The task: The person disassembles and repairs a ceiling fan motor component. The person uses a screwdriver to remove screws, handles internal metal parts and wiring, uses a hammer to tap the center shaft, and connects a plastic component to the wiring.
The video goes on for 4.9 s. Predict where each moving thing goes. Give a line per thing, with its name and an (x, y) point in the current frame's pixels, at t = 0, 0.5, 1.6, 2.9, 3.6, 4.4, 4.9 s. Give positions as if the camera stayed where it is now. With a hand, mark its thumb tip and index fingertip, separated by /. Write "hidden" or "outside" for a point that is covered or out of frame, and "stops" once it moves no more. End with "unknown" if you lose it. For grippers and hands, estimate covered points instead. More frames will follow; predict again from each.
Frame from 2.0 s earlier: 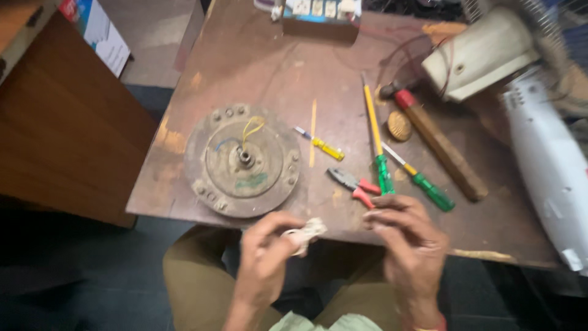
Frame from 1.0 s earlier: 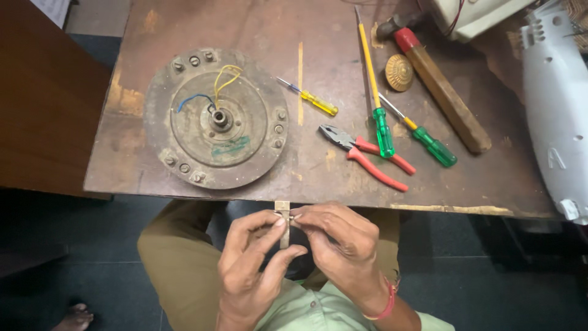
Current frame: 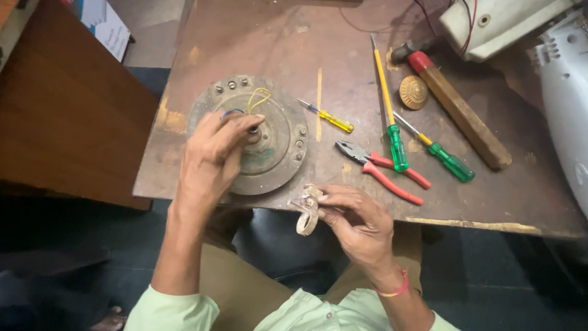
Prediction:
round metal ceiling fan motor: (250, 136) (250, 127) (243, 129) (236, 137) (243, 126) (242, 133) (255, 134)
white plastic ring connector: (309, 210) (286, 130) (296, 121) (287, 130) (300, 96) (313, 92) (327, 76)
small metal screw: (296, 202) hidden (291, 106) (278, 114) (293, 82) (304, 81) (320, 67)
left hand: (240, 137)/(259, 115) (242, 103)/(251, 81) (243, 119)/(230, 105) (220, 137)/(221, 118) (237, 111)/(226, 103) (239, 125)/(228, 106) (256, 120)/(241, 116)
right hand: (321, 211)/(324, 199) (296, 138)/(302, 124) (297, 134)/(309, 122) (289, 141)/(296, 130) (301, 112)/(310, 100) (309, 107)/(317, 97) (322, 90)/(331, 82)

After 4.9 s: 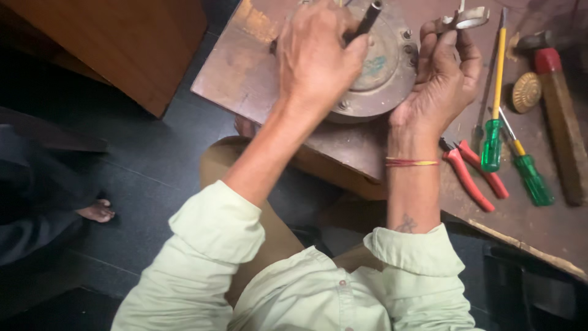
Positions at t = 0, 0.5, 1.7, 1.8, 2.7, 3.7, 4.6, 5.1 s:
round metal ceiling fan motor: (358, 57) (356, 55) (352, 51) (355, 53) (369, 59) (373, 56) (361, 52) (344, 45)
white plastic ring connector: (465, 18) (457, 16) (430, 38) (431, 38) (425, 12) (430, 9) (438, 55) (428, 37)
small metal screw: (462, 4) outside (433, 16) (435, 17) hidden hidden (436, 37) (407, 33)
left hand: (366, 40)/(350, 29) (366, 45)/(362, 3) (326, 61)/(330, 29) (324, 56)/(344, 22) (368, 46)/(375, 31) (378, 47)/(373, 32) (352, 45)/(359, 34) (331, 15)/(333, 11)
right hand: (451, 33)/(460, 29) (446, 29)/(454, 24) (424, 53)/(435, 50) (426, 55)/(438, 50) (436, 19)/(445, 11) (442, 14)/(446, 12) (432, 73)/(435, 68) (434, 24)/(436, 26)

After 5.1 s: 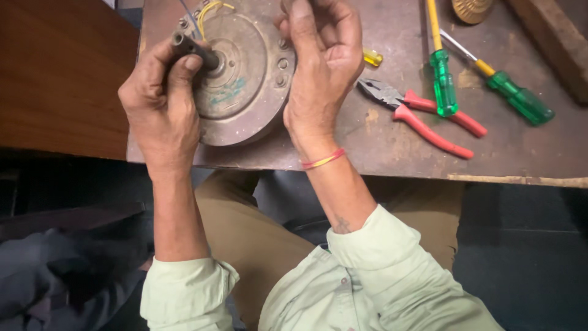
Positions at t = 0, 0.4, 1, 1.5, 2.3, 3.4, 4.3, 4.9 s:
white plastic ring connector: (307, 19) (287, 9) (213, 76) (209, 82) (317, 24) (335, 42) (360, 31) (360, 31)
small metal screw: (278, 29) (244, 41) (188, 63) (234, 38) (304, 0) hidden hidden hidden
left hand: (192, 51)/(193, 45) (192, 56)/(193, 45) (195, 69)/(193, 47) (201, 82)/(203, 59) (196, 44)/(197, 26) (219, 63)/(212, 21) (227, 41)/(224, 46) (249, 102)/(248, 96)
right hand: (299, 7)/(309, 4) (300, 8)/(310, 2) (229, 74)/(224, 47) (227, 82)/(218, 58) (322, 36)/(335, 16) (350, 54)/(358, 36) (246, 72)/(237, 47) (261, 43)/(252, 28)

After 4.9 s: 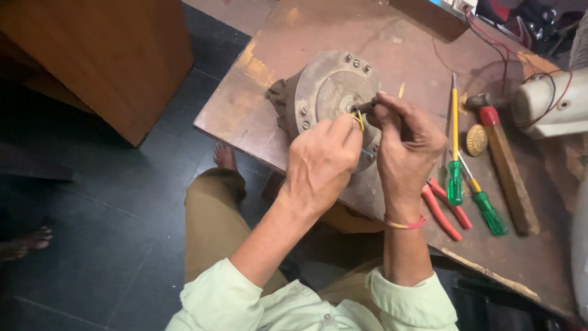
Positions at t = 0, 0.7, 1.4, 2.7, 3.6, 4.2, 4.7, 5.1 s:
round metal ceiling fan motor: (336, 109) (332, 106) (346, 112) (334, 120) (348, 121) (358, 120) (347, 121) (345, 119)
white plastic ring connector: (411, 129) (411, 129) (411, 129) (411, 129) (411, 129) (428, 101) (348, 121) (341, 115)
left hand: (349, 141)/(349, 137) (350, 167)/(364, 132) (358, 113)/(366, 87) (316, 89)/(306, 94) (344, 87)/(336, 89) (356, 88)/(364, 81) (341, 88)/(357, 73) (342, 91)/(356, 74)
right hand: (379, 109)/(382, 97) (357, 129)/(359, 123) (373, 126)/(376, 123) (357, 116)/(365, 109) unknown

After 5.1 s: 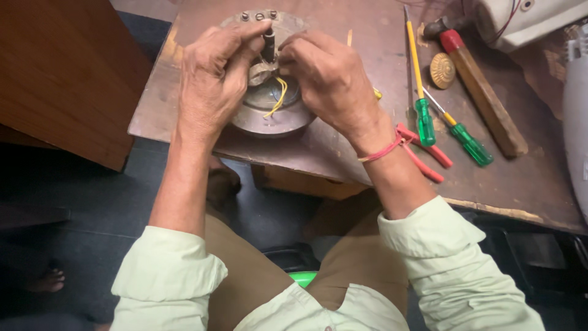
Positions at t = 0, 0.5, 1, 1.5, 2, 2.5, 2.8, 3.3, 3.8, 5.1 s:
round metal ceiling fan motor: (270, 75) (268, 77) (269, 75) (265, 70) (258, 67) (259, 68) stops
left hand: (258, 43)/(264, 19) (264, 75)/(265, 22) (262, 76)/(261, 21) (260, 84)/(260, 29) (266, 91)/(260, 32) (258, 92)/(248, 84) (253, 92)/(244, 88) (256, 95)/(248, 86) (251, 98)/(241, 95) (255, 91)/(243, 86)
right hand: (287, 65)/(287, 57) (286, 60)/(284, 55) (290, 63)/(281, 57) (294, 73)/(275, 59) (285, 78)/(284, 59) (287, 72)/(281, 57) (284, 74)/(279, 57) (283, 74)/(279, 57) (280, 74)/(278, 60) (277, 76)/(276, 55)

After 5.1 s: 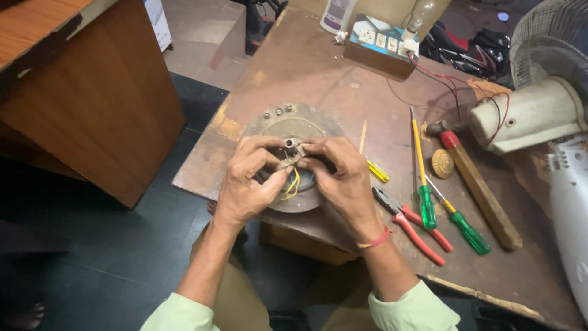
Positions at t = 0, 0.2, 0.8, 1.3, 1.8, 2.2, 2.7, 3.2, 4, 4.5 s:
round metal ceiling fan motor: (290, 156) (293, 155) (299, 160) (298, 156) (301, 154) (302, 160) (293, 159) (291, 157) (303, 163) (305, 158)
white plastic ring connector: (291, 159) (291, 158) (318, 161) (342, 114) (353, 103) (351, 103) (348, 105) (338, 106) (357, 116) (364, 116)
small metal screw: hidden hidden hidden (331, 104) (344, 93) (340, 95) (337, 96) (327, 97) hidden hidden
left hand: (286, 171)/(277, 166) (287, 170)/(279, 166) (287, 161)/(289, 143) (281, 145)/(286, 130) (287, 147)/(285, 126) (293, 150)/(294, 119) (296, 157)/(276, 113) (285, 167)/(278, 141) (313, 181)/(312, 169) (305, 163)/(308, 151)
right hand: (305, 161)/(307, 147) (305, 163)/(306, 147) (326, 163)/(330, 147) (353, 126)/(351, 116) (360, 116)/(357, 114) (356, 117)/(354, 116) (354, 119)/(352, 115) (344, 120)/(347, 113) (359, 130)/(358, 126) (366, 128)/(364, 128)

